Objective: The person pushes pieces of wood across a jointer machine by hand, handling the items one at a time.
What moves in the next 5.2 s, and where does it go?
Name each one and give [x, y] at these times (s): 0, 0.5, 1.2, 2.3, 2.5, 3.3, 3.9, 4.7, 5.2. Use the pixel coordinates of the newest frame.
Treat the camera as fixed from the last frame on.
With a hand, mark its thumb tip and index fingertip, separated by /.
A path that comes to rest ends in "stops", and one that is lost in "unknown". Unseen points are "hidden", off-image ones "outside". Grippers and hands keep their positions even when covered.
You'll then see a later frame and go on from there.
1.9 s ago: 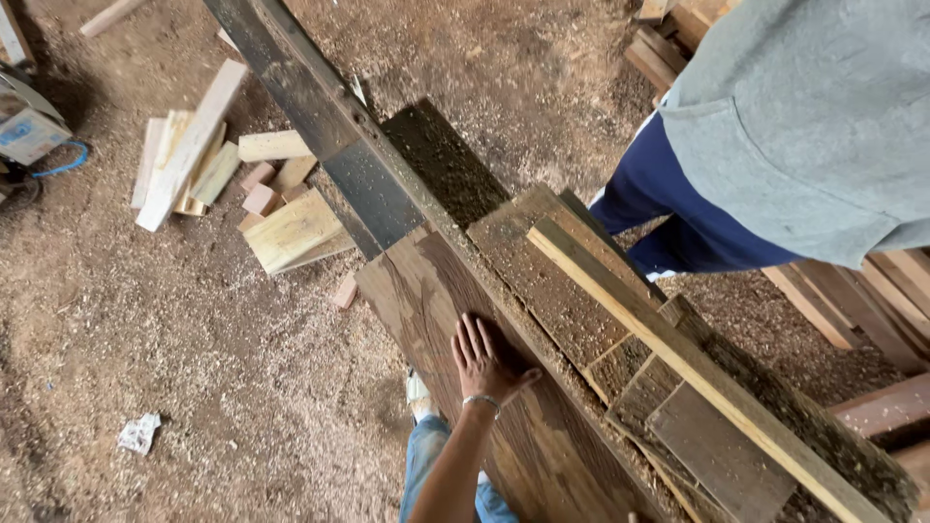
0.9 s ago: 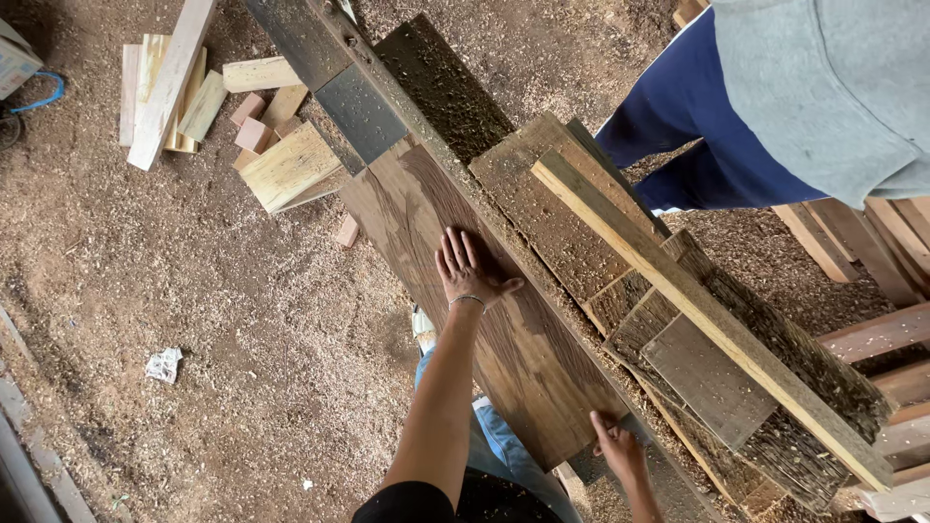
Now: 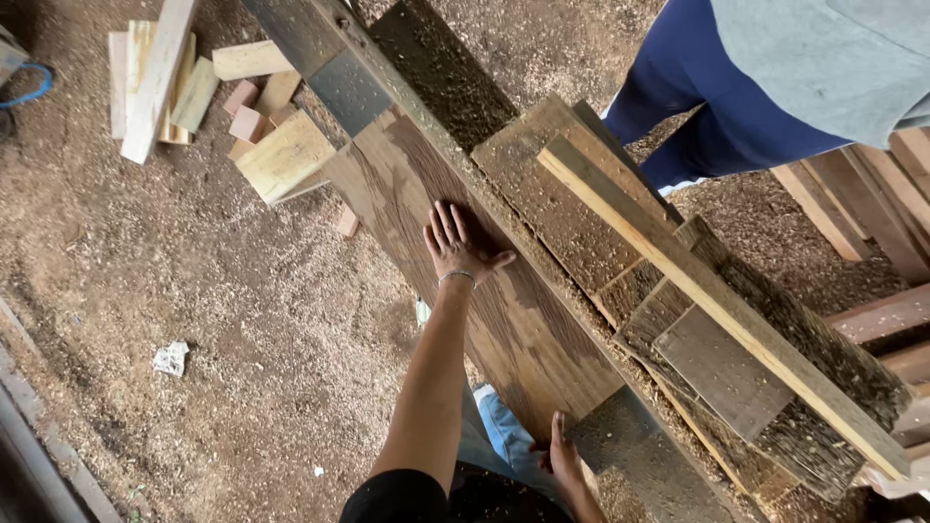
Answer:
wide brown grained plank: [472, 273] [461, 259] [450, 236] [458, 234] [454, 230] [454, 226] [456, 222] [456, 230] [445, 224]
left hand: [516, 260]/[453, 204] [508, 255]/[447, 200] [501, 243]/[441, 191] [501, 239]/[441, 187] [503, 239]/[444, 188] [496, 232]/[437, 187] [491, 229]/[437, 186] [490, 229]/[434, 182] [457, 194]/[412, 155]
right hand: [561, 414]/[544, 428] [548, 409]/[546, 414] [536, 390]/[504, 417] [527, 369]/[554, 346] [503, 356]/[548, 327] [489, 359]/[542, 320] [486, 359]/[540, 321] [482, 359]/[538, 319] [467, 327]/[518, 288]

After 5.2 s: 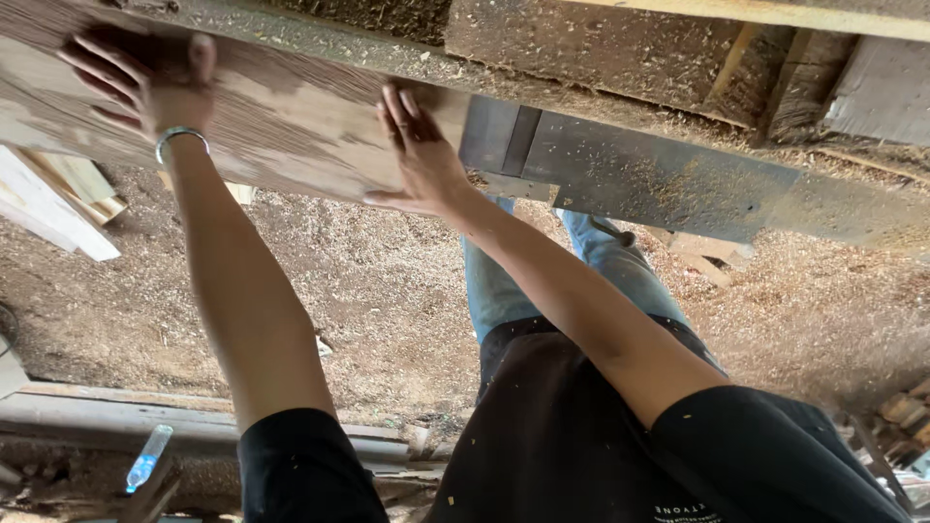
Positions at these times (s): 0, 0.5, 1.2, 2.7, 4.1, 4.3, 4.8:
wide brown grained plank: [218, 102] [154, 62] outside [121, 149] [213, 160] stops
left hand: [200, 37]/[88, 39] [229, 119]/[248, 133] [170, 10]/outside [188, 287]/[235, 301] [262, 280]/[272, 283] [325, 271]/[326, 267] [344, 235]/[352, 227]
right hand: [365, 200]/[383, 98] [332, 175]/[310, 71] [198, 3]/outside [663, 252]/[654, 245] [588, 349]/[593, 335] [580, 353]/[584, 342] [887, 194]/[873, 194]

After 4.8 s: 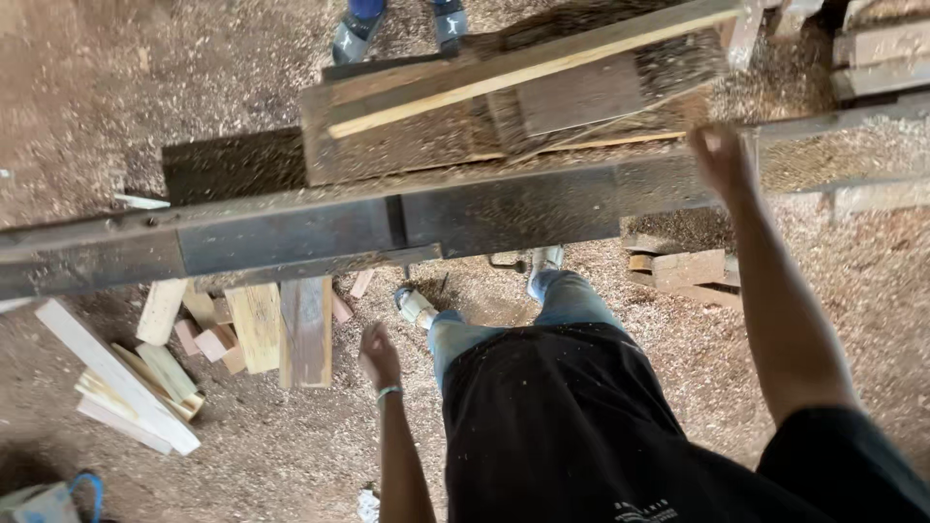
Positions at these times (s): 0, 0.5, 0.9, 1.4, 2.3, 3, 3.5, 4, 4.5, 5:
rough weathered pitted board: [618, 65] [526, 61] [520, 53] [530, 58] [878, 201] [648, 213] [629, 209] [707, 232] [874, 193] [915, 162]
long pale wooden beam: [530, 65] [530, 65] [496, 71] [498, 115] [494, 75] [501, 104] stops
small flat grey wood piece: [581, 96] [581, 96] [544, 95] [532, 89] [549, 90] [480, 92] stops
left hand: [382, 325]/[386, 319] [561, 137]/[538, 34] [544, 139]/[538, 32] [519, 151]/[517, 80] [543, 86]/[522, 36] [628, 216]/[642, 202] [635, 206]/[635, 204] [494, 293]/[471, 265] [525, 399]/[512, 390] [592, 286]/[591, 278]
right hand: [688, 133]/[693, 138] [667, 40]/[669, 45] [669, 51]/[664, 45] [668, 52]/[668, 60] outside [791, 224]/[762, 225] [749, 213]/[801, 163] [806, 251]/[808, 252] outside outside

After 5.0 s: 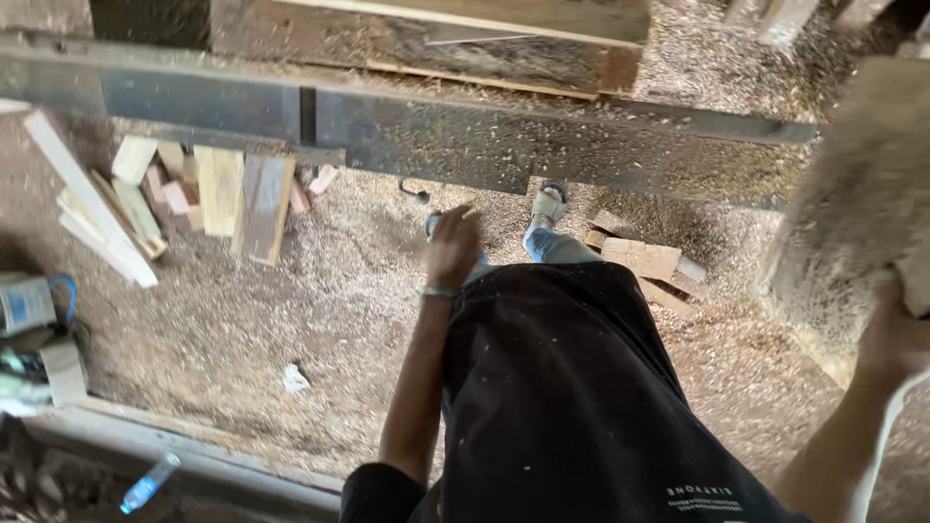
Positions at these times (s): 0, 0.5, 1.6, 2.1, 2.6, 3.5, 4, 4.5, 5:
rough weathered pitted board: [857, 203] [512, 119] [317, 102] [260, 97] [209, 100] [405, 99] [339, 94] [255, 90] [224, 99]
left hand: [482, 217]/[483, 210] [502, 122]/[502, 91] [286, 108]/[266, 96] unknown
right hand: [885, 275]/[903, 276] [576, 141]/[579, 115] [396, 101]/[397, 65] [298, 103]/[291, 68] [231, 95]/[228, 72] [465, 71]/[479, 67] [410, 94]/[417, 58] [286, 93]/[287, 67] [237, 93]/[239, 93]

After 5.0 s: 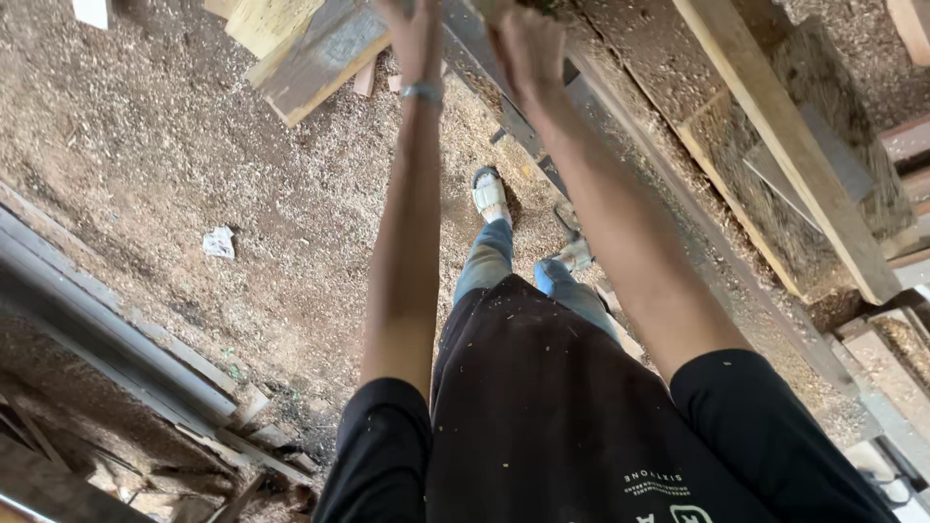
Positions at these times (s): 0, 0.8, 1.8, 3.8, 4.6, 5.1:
rough weathered pitted board: [487, 9] [622, 223] [596, 170] [520, 84] [582, 144] [575, 130]
right hand: [509, 24]/[508, 23] [635, 341]/[647, 295] [636, 279]/[675, 213] [561, 185]/[599, 110] [615, 262]/[667, 204] [612, 251]/[660, 187]

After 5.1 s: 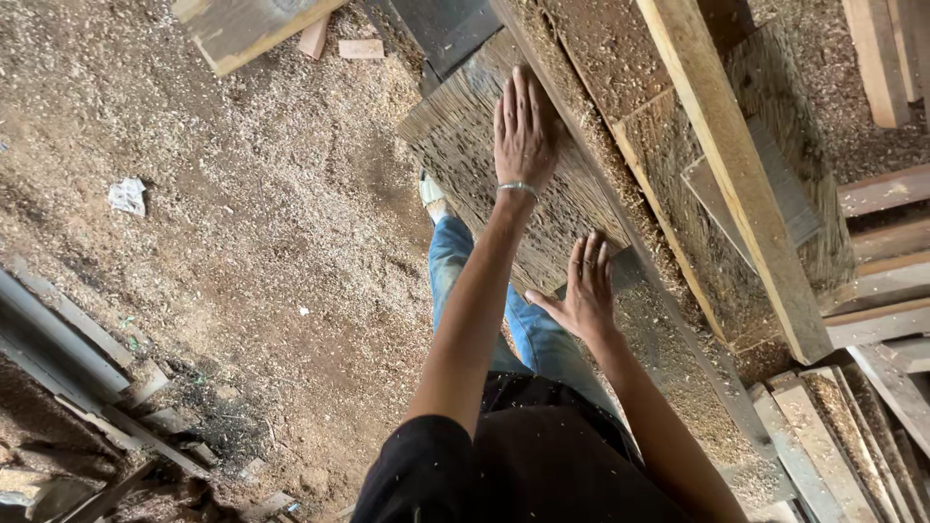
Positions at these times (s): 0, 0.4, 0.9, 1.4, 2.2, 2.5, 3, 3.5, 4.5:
rough weathered pitted board: [509, 167] [511, 162] [516, 163] [512, 154] [491, 132] [474, 112] [487, 110] [477, 106] [470, 54]
left hand: [560, 118]/[528, 75] [556, 109]/[530, 67] [557, 107]/[529, 65] [554, 100]/[526, 59] [531, 74]/[513, 41] [512, 70]/[498, 58] [538, 51]/[502, 4] [525, 29]/outside outside
right hand: [531, 296]/[587, 237] [523, 297]/[584, 236] [519, 291]/[584, 235] [514, 286]/[581, 231] [499, 264]/[565, 207] [486, 239]/[556, 177] [500, 181]/[538, 128] [484, 182]/[532, 114] [478, 156]/[525, 72]

